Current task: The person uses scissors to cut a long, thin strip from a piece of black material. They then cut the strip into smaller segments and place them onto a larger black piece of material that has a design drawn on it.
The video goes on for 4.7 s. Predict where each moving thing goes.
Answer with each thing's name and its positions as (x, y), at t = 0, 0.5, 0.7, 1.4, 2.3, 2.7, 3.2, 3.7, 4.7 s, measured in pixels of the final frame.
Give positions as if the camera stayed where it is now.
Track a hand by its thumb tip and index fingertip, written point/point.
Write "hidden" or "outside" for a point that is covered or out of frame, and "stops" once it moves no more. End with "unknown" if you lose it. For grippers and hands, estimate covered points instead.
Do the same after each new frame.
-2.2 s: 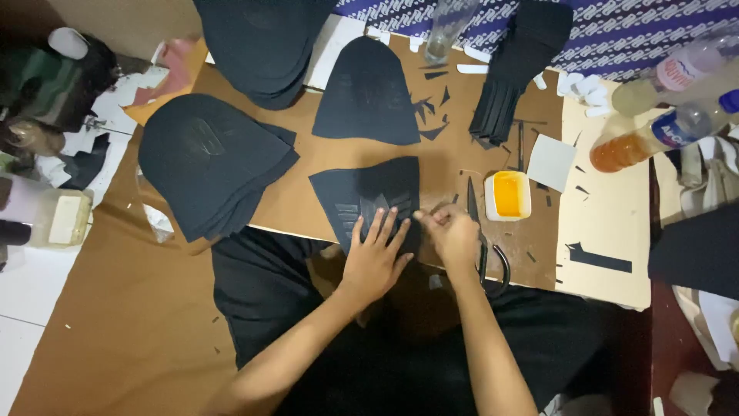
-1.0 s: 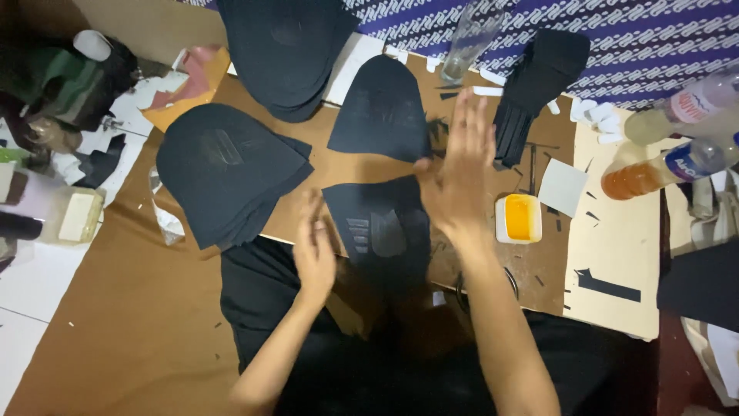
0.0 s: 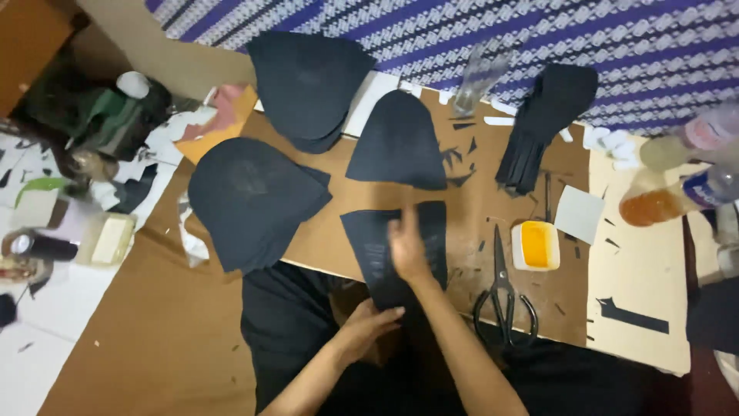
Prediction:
black dome-shaped fabric panel with glossy design: (395, 257) (357, 289) (320, 332) (247, 186) (253, 200) stops
large black scissors: (502, 281) (502, 281) (502, 281) (501, 280) (526, 302) (513, 303) (555, 311) (548, 275) (566, 286)
thin black material strip: (635, 319) (635, 319) (635, 319) (635, 319) (635, 319) (635, 319) (635, 319) (635, 319) (646, 295)
left hand: (401, 308)/(403, 294) (343, 322)/(336, 315) (293, 295)/(308, 274) (222, 190)/(199, 176) (490, 314)/(507, 280) (474, 263)/(477, 235) (481, 237)/(474, 238) (465, 306)/(468, 304) (457, 286)/(477, 301)
right hand: (395, 221)/(407, 193) (424, 261)/(448, 211) (393, 325)/(388, 251) (465, 298)/(469, 290) (515, 343)/(528, 334) (510, 338)/(526, 328) (534, 340)/(560, 344) (560, 297)/(562, 305) (654, 335)/(648, 322)

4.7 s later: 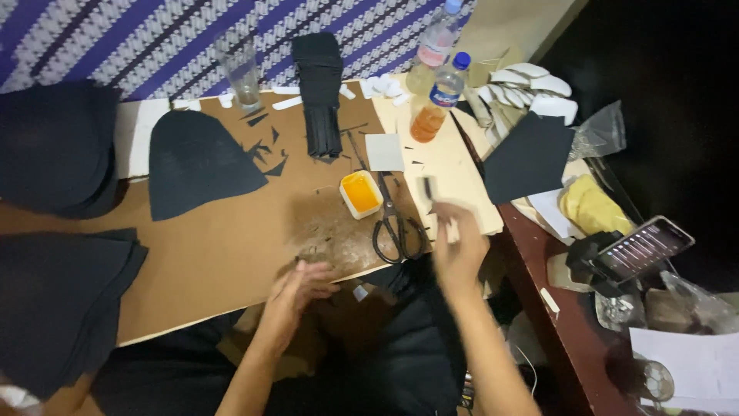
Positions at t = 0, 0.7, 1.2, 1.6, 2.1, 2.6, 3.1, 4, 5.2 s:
large black scissors: (390, 214) (390, 214) (390, 214) (392, 209) (410, 229) (335, 317) (321, 306) (323, 305) (321, 299)
thin black material strip: (430, 191) (313, 287) (324, 261) (290, 236) (278, 227) (284, 221) (296, 232) stops
left hand: (302, 262)/(332, 265) (303, 248)/(302, 255) (328, 287)/(328, 262) (305, 273)/(290, 240) (295, 263)/(277, 228) (292, 254)/(287, 221) (304, 265)/(300, 230) stops
right hand: (446, 216)/(437, 209) (331, 348)/(346, 304) (339, 289)/(358, 290) (394, 241)/(411, 227) (388, 256)/(398, 245) (331, 344)/(323, 339) (315, 328)/(317, 338) stops

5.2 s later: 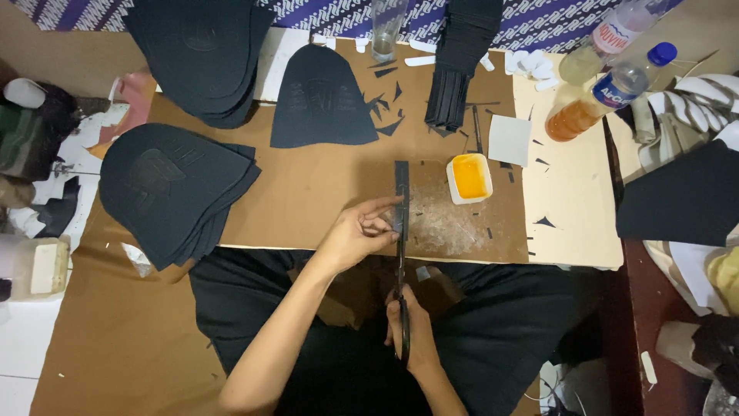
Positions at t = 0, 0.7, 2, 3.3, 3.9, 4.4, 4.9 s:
thin black material strip: (401, 201) (404, 202) (403, 206) (405, 211) (407, 217) (408, 217) (409, 223)
left hand: (396, 237)/(405, 201) (400, 237)/(408, 200) (402, 238)/(407, 200) (403, 229)/(403, 187) (405, 233)/(408, 194) (407, 219)/(410, 186) (406, 227)/(411, 193)
right hand: (391, 300)/(383, 307) (391, 297)/(385, 309) (390, 303)/(386, 311) (390, 296)/(391, 311) (396, 294)/(390, 304) (393, 291)/(393, 304) (401, 286)/(394, 302)

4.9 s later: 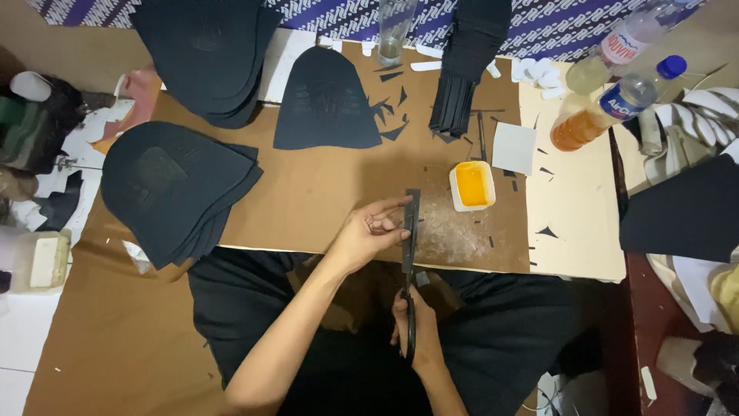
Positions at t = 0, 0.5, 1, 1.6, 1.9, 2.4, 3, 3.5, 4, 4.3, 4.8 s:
large black scissors: (409, 277) (410, 279) (410, 279) (413, 270) (413, 264) (413, 258) (445, 245) (453, 251) (438, 256) (447, 259) (445, 260)
thin black material strip: (410, 230) (410, 231) (410, 243) (411, 239) (412, 233) (410, 228) (392, 217) (383, 233) (382, 245) (389, 236) (388, 234)
left hand: (407, 234)/(412, 200) (409, 236)/(412, 198) (409, 237)/(414, 201) (409, 231)/(415, 196) (411, 225)/(414, 190) (411, 220)/(412, 188) (393, 212)/(388, 200) (380, 219)/(379, 221) (374, 202)/(377, 216) (384, 227)/(392, 222) (382, 243)/(388, 215)
right hand: (399, 293)/(392, 309) (394, 294)/(396, 312) (398, 298)/(393, 305) (400, 283)/(401, 301) (400, 280)/(400, 295) (401, 269)/(399, 285) (415, 259)/(421, 256) (405, 263)/(417, 268) (388, 280)/(402, 275) (396, 280)/(400, 286) (394, 280)/(411, 278)

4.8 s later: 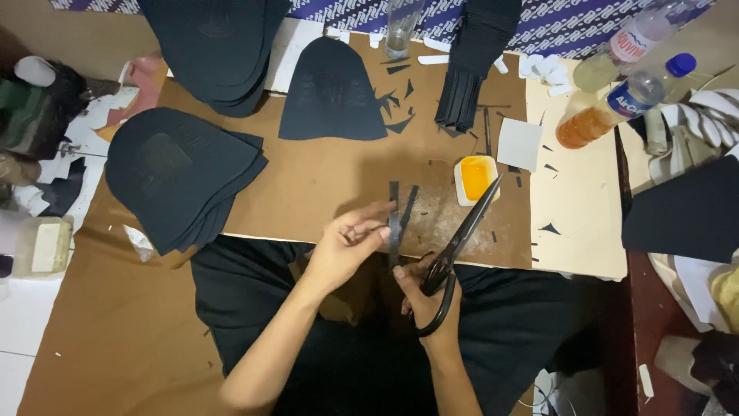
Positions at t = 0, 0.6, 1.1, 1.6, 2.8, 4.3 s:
large black scissors: (450, 252) (507, 237) (437, 254) (401, 281) (404, 277) (403, 276)
thin black material strip: (394, 224) (417, 259) (391, 185) (395, 187) (401, 192) (399, 205)
left hand: (388, 232)/(395, 205) (386, 280)/(386, 263) (387, 216)/(391, 191) (394, 224)/(401, 193) (400, 230)/(406, 199) (400, 226)/(403, 190)
right hand: (398, 270)/(415, 269) (450, 240)/(471, 241) (422, 269)/(412, 274) (391, 302)/(382, 304) (389, 300)/(387, 310) (388, 304)/(386, 312)

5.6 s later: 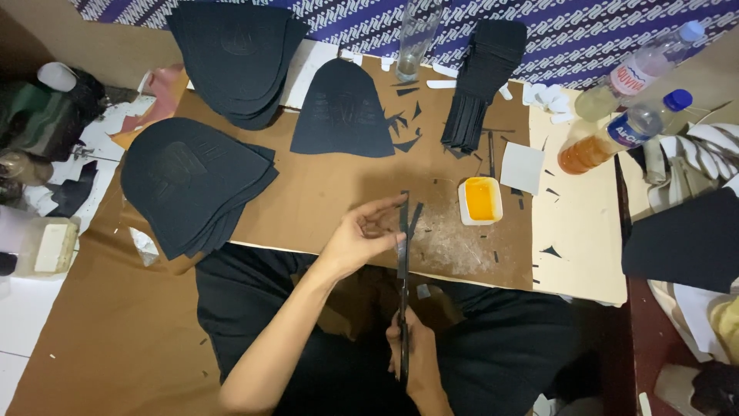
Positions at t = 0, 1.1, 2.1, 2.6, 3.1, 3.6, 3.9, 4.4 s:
large black scissors: (404, 295) (406, 289) (407, 289) (407, 289) (401, 292) (456, 283) (439, 278) (402, 281)
thin black material strip: (403, 233) (405, 251) (406, 261) (406, 262) (400, 261) (353, 227) (386, 230) (374, 218)
left hand: (403, 237)/(404, 200) (406, 239)/(413, 207) (405, 249)/(410, 215) (406, 251)/(411, 214) (400, 250)/(403, 218) (357, 215)/(362, 220) (383, 232)/(389, 242) (374, 219)/(376, 227)
right hand: (386, 318)/(387, 331) (387, 317)/(387, 322) (393, 315)/(389, 322) (393, 311)/(392, 325) (385, 311)/(385, 313) (442, 293)/(431, 298) (427, 298)/(416, 287) (393, 296)/(398, 308)

